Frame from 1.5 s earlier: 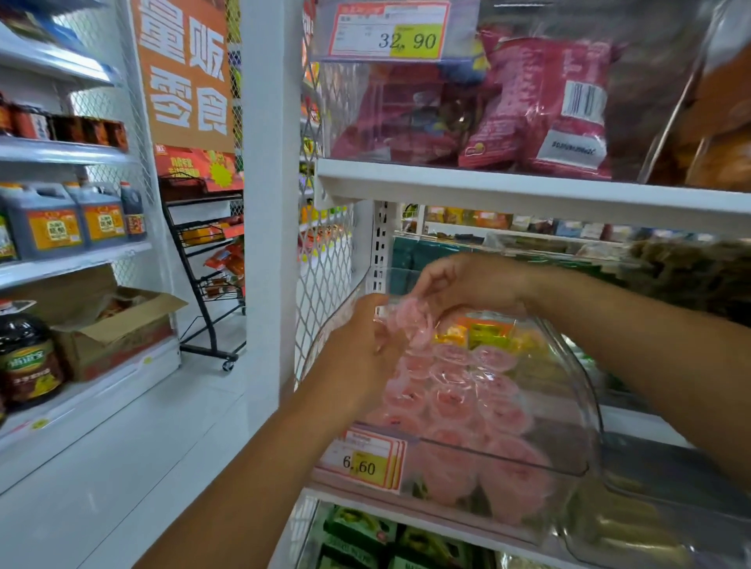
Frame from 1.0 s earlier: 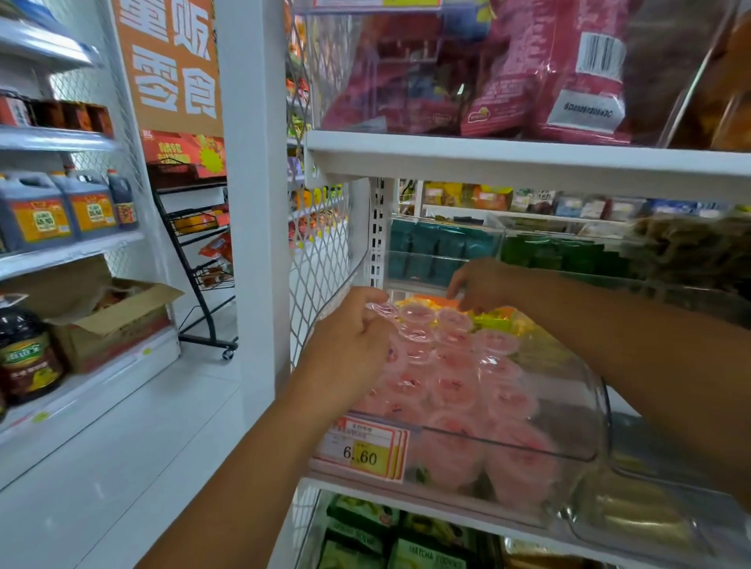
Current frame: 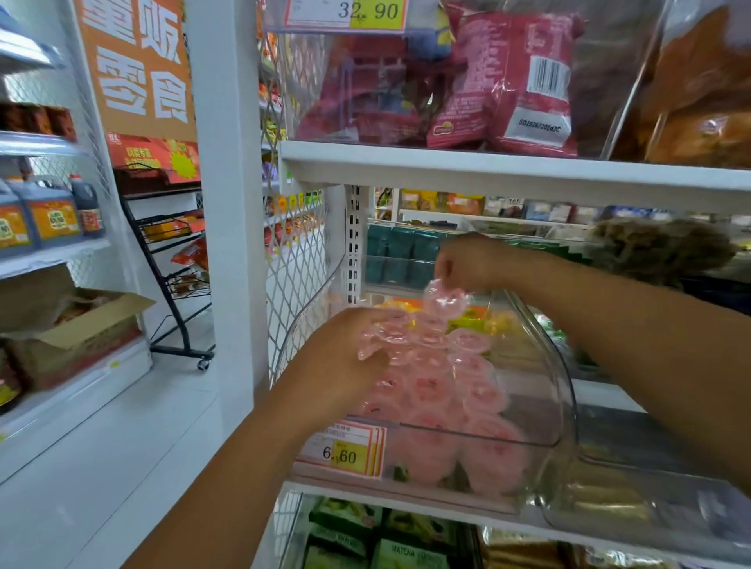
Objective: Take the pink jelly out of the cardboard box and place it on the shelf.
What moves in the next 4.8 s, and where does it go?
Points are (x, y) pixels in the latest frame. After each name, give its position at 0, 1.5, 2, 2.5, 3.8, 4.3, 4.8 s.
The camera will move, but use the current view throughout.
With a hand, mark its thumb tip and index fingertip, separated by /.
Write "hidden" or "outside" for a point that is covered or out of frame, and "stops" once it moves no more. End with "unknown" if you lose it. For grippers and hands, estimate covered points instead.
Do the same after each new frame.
left hand: (389, 344)/(400, 304) outside outside outside outside outside outside

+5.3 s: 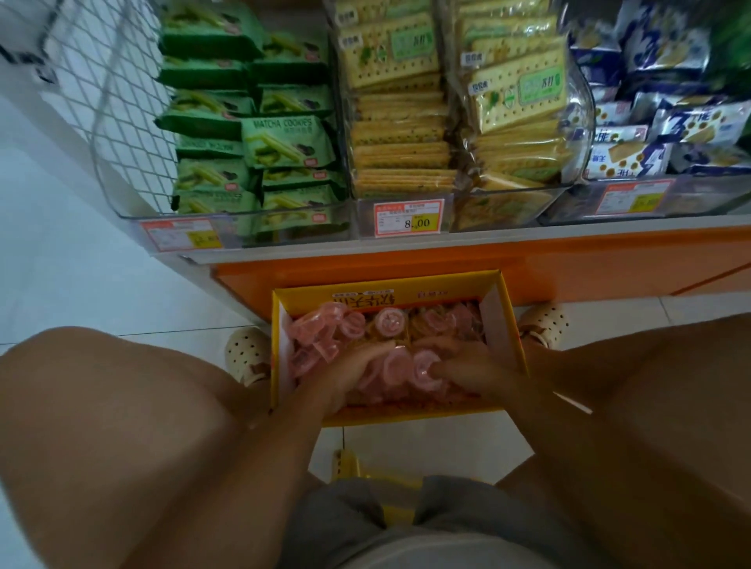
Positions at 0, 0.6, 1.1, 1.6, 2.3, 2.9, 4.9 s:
pink jelly cup: (394, 367) (324, 257) hidden hidden hidden hidden hidden
pink jelly cup: (427, 370) (365, 269) hidden hidden hidden hidden hidden
left hand: (402, 342)/(401, 349) (330, 246)/(344, 250) unknown
right hand: (431, 368)/(413, 344) (378, 254)/(367, 250) unknown

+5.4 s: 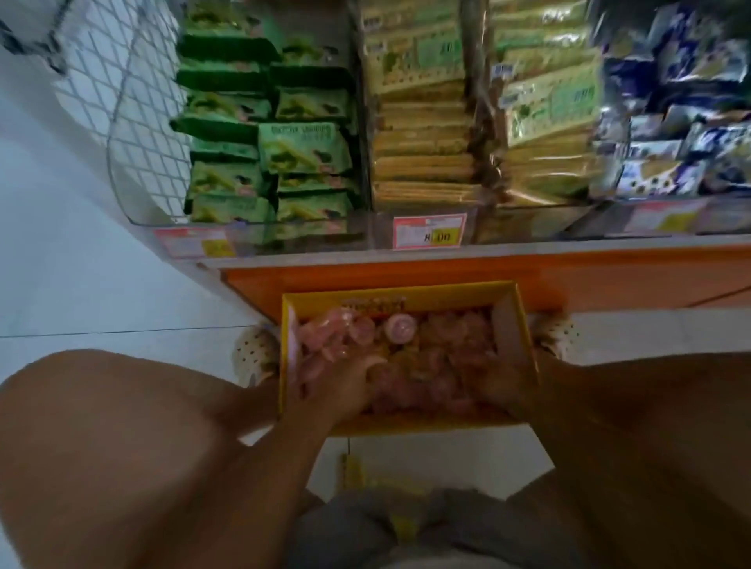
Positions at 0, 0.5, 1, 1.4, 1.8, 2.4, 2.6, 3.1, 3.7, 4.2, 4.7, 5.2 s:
pink jelly cup: hidden hidden hidden hidden hidden hidden hidden (351, 366) (379, 389) (287, 160) hidden hidden
pink jelly cup: hidden hidden hidden hidden hidden hidden hidden (440, 401) (436, 386) (374, 185) hidden outside
left hand: (385, 377)/(389, 372) (386, 390)/(391, 381) (382, 387)/(380, 373) (354, 352)/(349, 328) (331, 376)/(345, 345) (346, 383)/(352, 356) (337, 386)/(346, 356) (354, 370)/(359, 353) (387, 349)/(394, 341) (330, 152)/(329, 118) unknown

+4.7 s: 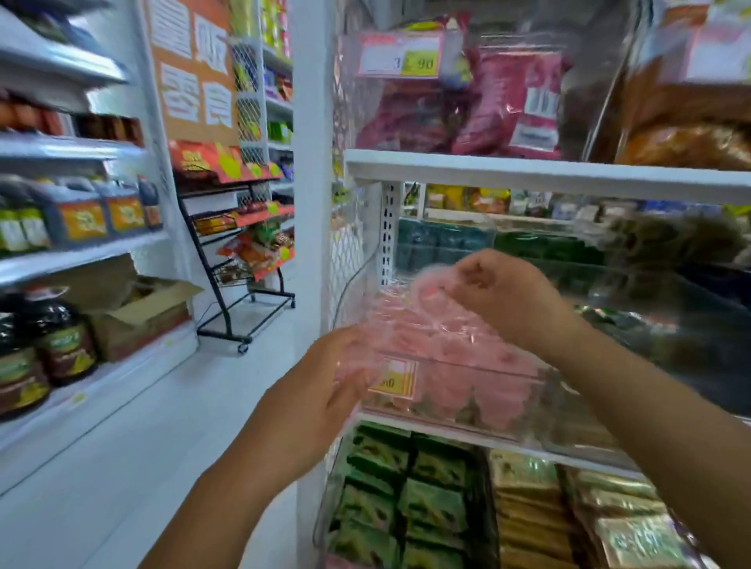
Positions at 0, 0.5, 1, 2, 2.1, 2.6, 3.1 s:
pink jelly cup: (358, 358) (336, 358) (338, 361) (355, 328) (366, 315) (407, 291) (397, 297)
pink jelly cup: (434, 293) (375, 313) (375, 313) hidden hidden hidden hidden
left hand: (379, 368)/(386, 329) (358, 371)/(360, 329) (362, 368)/(360, 329) (372, 335)/(373, 310) (381, 321)/(380, 297) (432, 300)/(419, 273) (402, 291)/(411, 258)
right hand: (440, 282)/(447, 280) (367, 307)/(368, 307) (379, 310)/(390, 305) (414, 317)/(394, 304) (413, 297)/(395, 286) (446, 298)/(434, 288) (447, 316)/(426, 311)

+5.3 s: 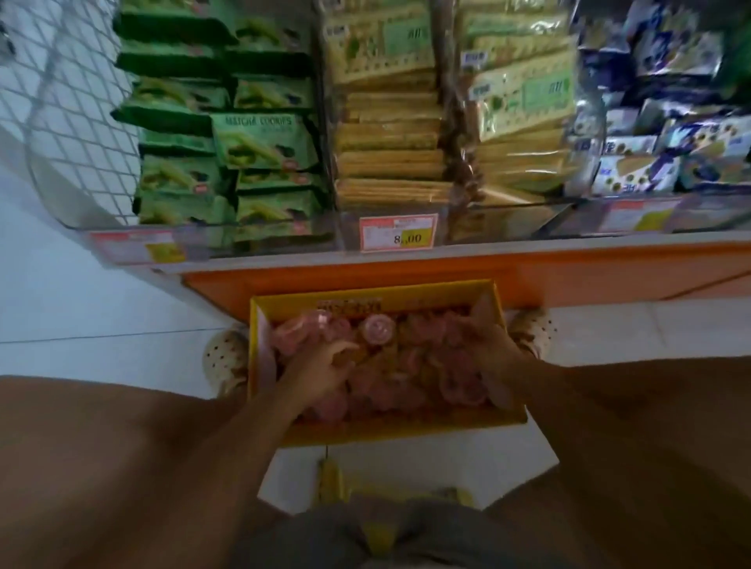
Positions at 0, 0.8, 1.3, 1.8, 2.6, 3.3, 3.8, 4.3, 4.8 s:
pink jelly cup: hidden hidden hidden hidden hidden hidden hidden (373, 373) (313, 281)
pink jelly cup: hidden hidden (423, 365) (425, 370) (408, 384) (409, 382) (413, 383) (403, 365) (375, 283)
left hand: (356, 361)/(361, 353) (353, 372)/(357, 359) (353, 384)/(368, 354) (361, 379)/(355, 364) (348, 405)/(341, 384) (367, 397)/(361, 383) (367, 393)/(373, 372) (374, 366)/(366, 376) (331, 272)/(328, 243)
right hand: (439, 337)/(439, 328) (431, 357)/(413, 320) (419, 382)/(424, 358) (416, 384)/(421, 367) (404, 398)/(406, 372) (400, 402)/(403, 380) (409, 395)/(411, 374) (385, 368)/(395, 367) (394, 284)/(394, 285)

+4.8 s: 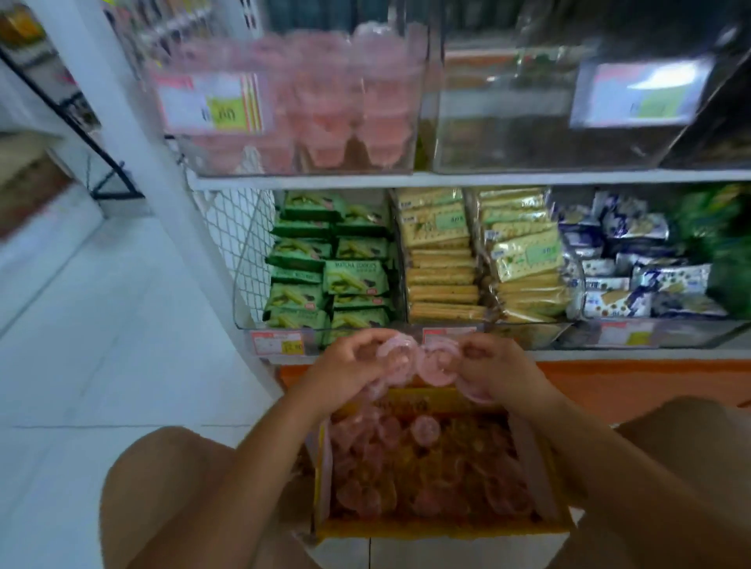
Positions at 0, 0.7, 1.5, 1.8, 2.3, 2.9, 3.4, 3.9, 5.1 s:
pink jelly cup: (397, 358) (114, 17) (107, 45) (104, 27) (117, 24) outside outside outside hidden
pink jelly cup: (439, 360) outside outside outside outside hidden hidden hidden hidden
left hand: (411, 351)/(406, 334) outside (121, 16)/(138, 2) outside outside outside outside outside outside
right hand: (449, 365)/(448, 366) outside (216, 21)/(233, 39) (245, 0)/outside outside outside (347, 24)/(335, 30) outside outside

